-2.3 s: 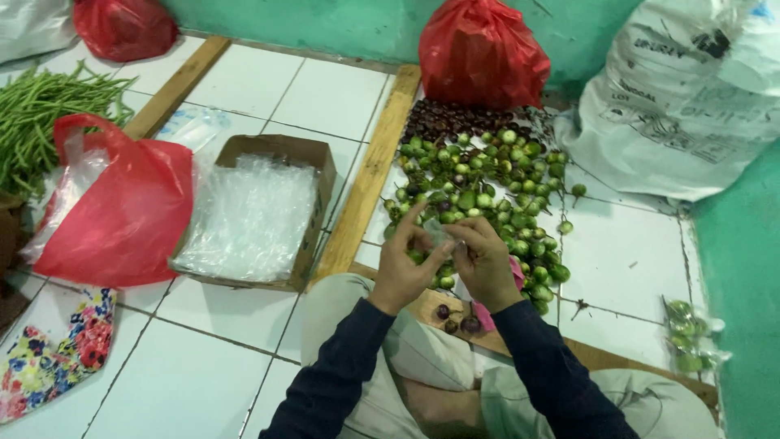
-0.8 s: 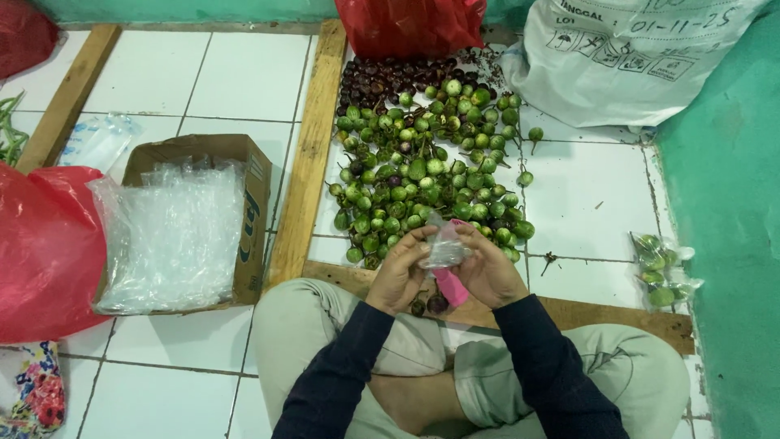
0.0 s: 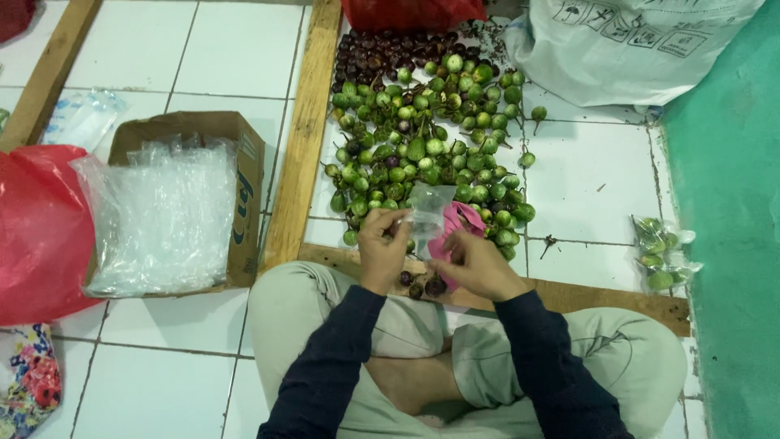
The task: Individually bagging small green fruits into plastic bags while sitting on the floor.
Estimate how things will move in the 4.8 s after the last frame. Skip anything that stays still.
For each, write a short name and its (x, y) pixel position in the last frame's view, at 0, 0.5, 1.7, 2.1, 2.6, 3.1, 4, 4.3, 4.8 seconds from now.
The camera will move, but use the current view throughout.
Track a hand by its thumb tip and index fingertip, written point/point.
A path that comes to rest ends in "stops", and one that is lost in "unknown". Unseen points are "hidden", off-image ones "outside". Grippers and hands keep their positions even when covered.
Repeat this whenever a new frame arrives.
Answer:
small clear plastic bag: (428, 210) (425, 211) (438, 216) (431, 216) (432, 236) (425, 234) (429, 239) (432, 240) (416, 232)
small dark purple eggplant: (435, 287) (431, 284) (446, 235) hidden hidden hidden hidden hidden hidden
small dark purple eggplant: (416, 290) (416, 290) (416, 290) (416, 290) (416, 290) (420, 290) (440, 239) hidden hidden
small dark purple eggplant: (406, 278) (406, 278) (406, 278) (406, 278) (406, 278) (406, 278) (406, 278) (406, 278) (416, 265)
left hand: (402, 221)/(410, 213) (397, 221)/(401, 198) (429, 230)/(437, 215) (430, 241)/(438, 218) (417, 233)/(427, 217) (404, 230)/(415, 215) (416, 237)/(426, 222) (417, 236)/(427, 224) (397, 225)/(407, 213)
right hand: (430, 266)/(443, 254) (427, 293)/(431, 277) (436, 242)/(449, 227) (444, 241)/(452, 242) (449, 237)/(442, 224) (412, 301)/(424, 294) (438, 249)/(437, 224) (451, 236)/(446, 227) (399, 296)/(399, 281)

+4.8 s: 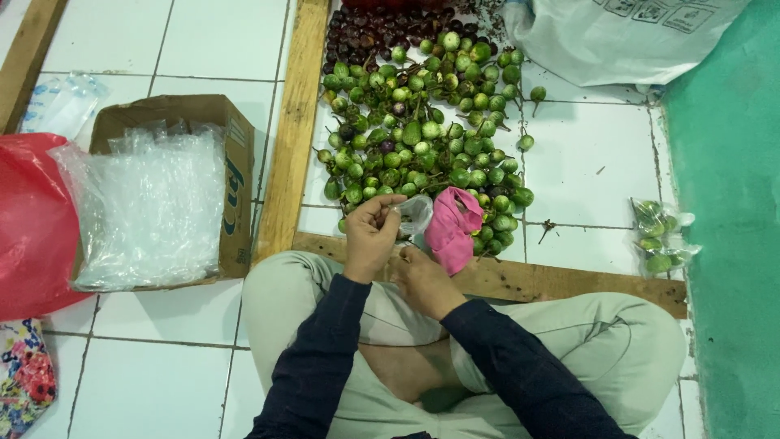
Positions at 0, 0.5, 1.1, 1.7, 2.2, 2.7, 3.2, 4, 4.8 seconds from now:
small clear plastic bag: (413, 218) (412, 219) (423, 229) (432, 241) (432, 244) (437, 257) (444, 262) (436, 251) (410, 287)
small dark purple eggplant: (416, 251) (429, 233) hidden hidden hidden hidden hidden hidden hidden
left hand: (393, 211)/(403, 198) (393, 215)/(401, 201) (411, 221)/(423, 208) (427, 231)/(432, 221) (430, 248)/(433, 234) (430, 262)/(435, 245) (425, 260)/(434, 241) (446, 263)/(451, 255) (433, 259)/(435, 273)
right hand: (397, 283)/(396, 268) (428, 244)/(420, 222) (432, 227)/(429, 218) (438, 239)/(433, 231) (446, 240)/(438, 223) (448, 249)/(441, 234) (460, 250)/(455, 236) (443, 245)/(432, 245) (441, 259)/(431, 243)

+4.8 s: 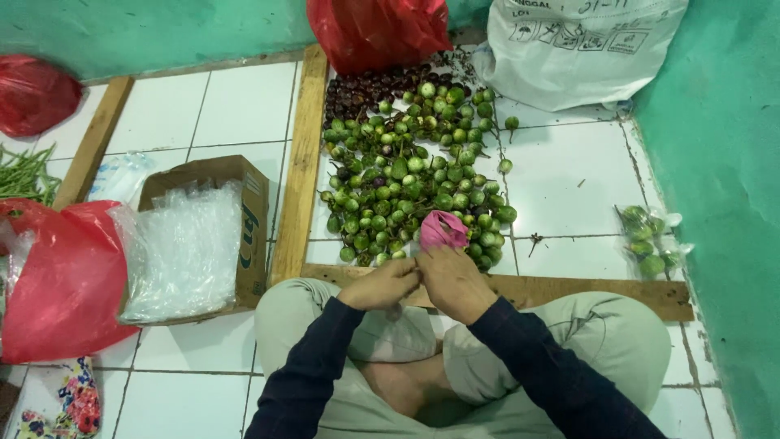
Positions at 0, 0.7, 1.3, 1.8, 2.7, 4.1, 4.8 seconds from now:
small clear plastic bag: (400, 299) (438, 226) (446, 272) (424, 261) (417, 263) (423, 259) (520, 216)
left hand: (416, 271)/(421, 285) (433, 223)/(437, 222) (440, 249)/(452, 251) (412, 259)/(415, 254) (415, 261)/(413, 261) (426, 253)/(426, 256) (536, 188)/(533, 189)
right hand: (427, 272)/(417, 258) (451, 234)/(455, 242) (449, 247)/(437, 240) (421, 271)/(425, 228) (420, 265)/(418, 260) (432, 258)/(431, 244) (544, 194)/(546, 195)

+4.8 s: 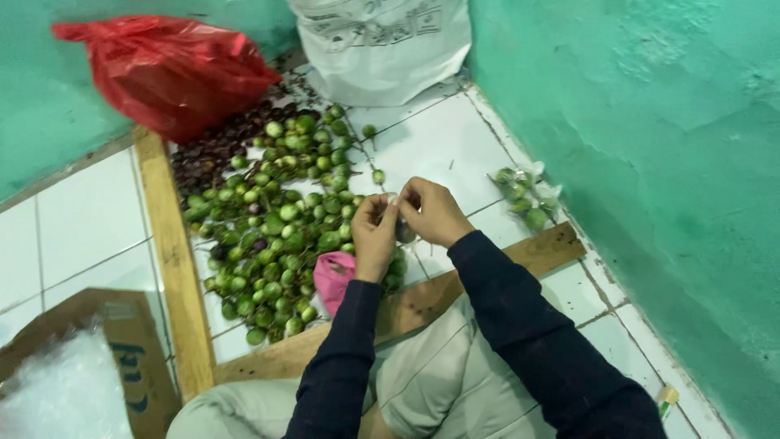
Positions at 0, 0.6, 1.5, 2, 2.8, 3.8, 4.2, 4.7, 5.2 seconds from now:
small clear plastic bag: (402, 223) (470, 167) (492, 159) stops
pink cloth: (335, 279) (335, 279) (335, 279) (335, 279) (337, 290) (345, 294) (340, 281) (332, 262) (366, 221)
left hand: (396, 199)/(394, 200) (471, 162)/(463, 162) (510, 181)/(503, 150) (500, 201)/(502, 170) (326, 288)/(317, 284) (347, 295)/(338, 277) (324, 283)/(340, 295) (333, 298)/(325, 285) (347, 294)/(338, 278)
right hand: (401, 205)/(404, 204) (495, 152)/(494, 154) (482, 159)/(492, 178) (436, 180)/(445, 176) (353, 277)/(355, 261) (345, 281)/(343, 275) (340, 265)/(346, 255) (329, 245)/(327, 247) (373, 211)/(370, 204)

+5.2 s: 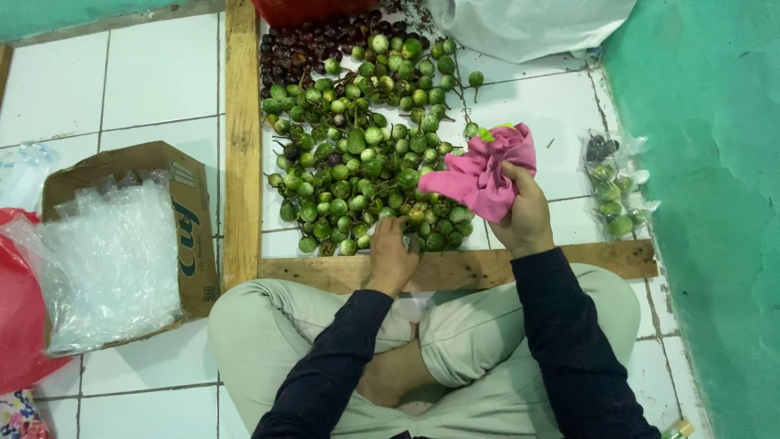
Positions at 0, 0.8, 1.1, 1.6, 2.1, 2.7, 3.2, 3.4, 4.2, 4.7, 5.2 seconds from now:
pink cloth: (485, 171) (509, 163) (465, 184) (428, 197) (417, 201) (409, 220) (401, 212) (384, 212) (412, 222) (392, 217) (400, 220)
small green-white eggplant: (407, 243) (423, 209) (407, 192) hidden hidden hidden (385, 207) (388, 210) (401, 219) hidden hidden
left hand: (412, 238)/(406, 220) (438, 196)/(435, 195) (398, 189)/(401, 191) (396, 207)/(401, 207) (405, 213)/(403, 208) (403, 228)/(393, 201) (382, 209)/(384, 199) (382, 210)/(385, 210) (391, 217)/(399, 214) (397, 219)/(393, 198) (393, 218)/(390, 198)
right hand: (499, 162)/(495, 154) (524, 152)/(523, 151) (461, 165)/(445, 191) (421, 193)/(409, 188) (412, 206)/(412, 214) (392, 205)/(396, 221) (399, 200)/(391, 216) (379, 231)/(388, 215) (408, 205)/(405, 239) (392, 212)/(396, 230) (398, 215)/(401, 240)

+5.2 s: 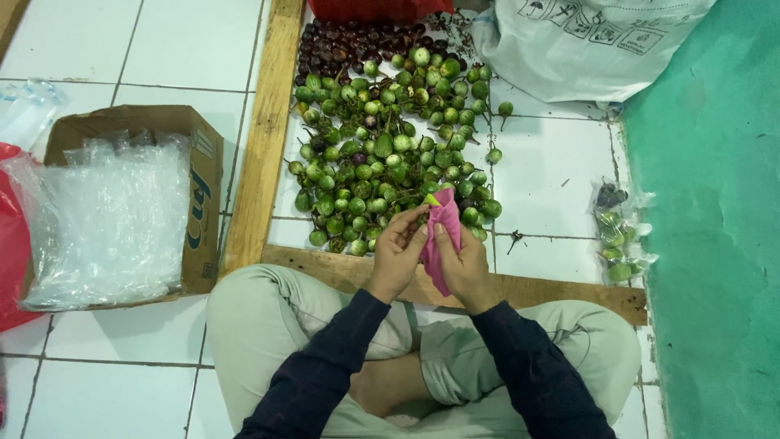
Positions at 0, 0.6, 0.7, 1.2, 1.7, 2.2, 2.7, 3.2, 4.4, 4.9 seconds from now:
pink cloth: (442, 229) (442, 235) (444, 233) (448, 231) (457, 226) (458, 223) (454, 223) (453, 223) (454, 227) (437, 221)
left hand: (428, 227)/(427, 206) (425, 223)/(426, 208) (433, 225)/(435, 210) (447, 239)/(438, 218) (440, 229)/(436, 216) (436, 238)/(434, 226) (440, 237)/(438, 212) (440, 237)/(437, 213) (427, 222)/(428, 200) (432, 224)/(423, 199)
right hand: (437, 225)/(434, 249) (435, 224)/(431, 252) (443, 218)/(432, 252) (449, 221)/(444, 251) (443, 219)/(447, 235) (449, 215)/(450, 222) (448, 217)/(440, 232) (444, 219)/(448, 224) (442, 217)/(448, 215) (442, 237)/(438, 207)

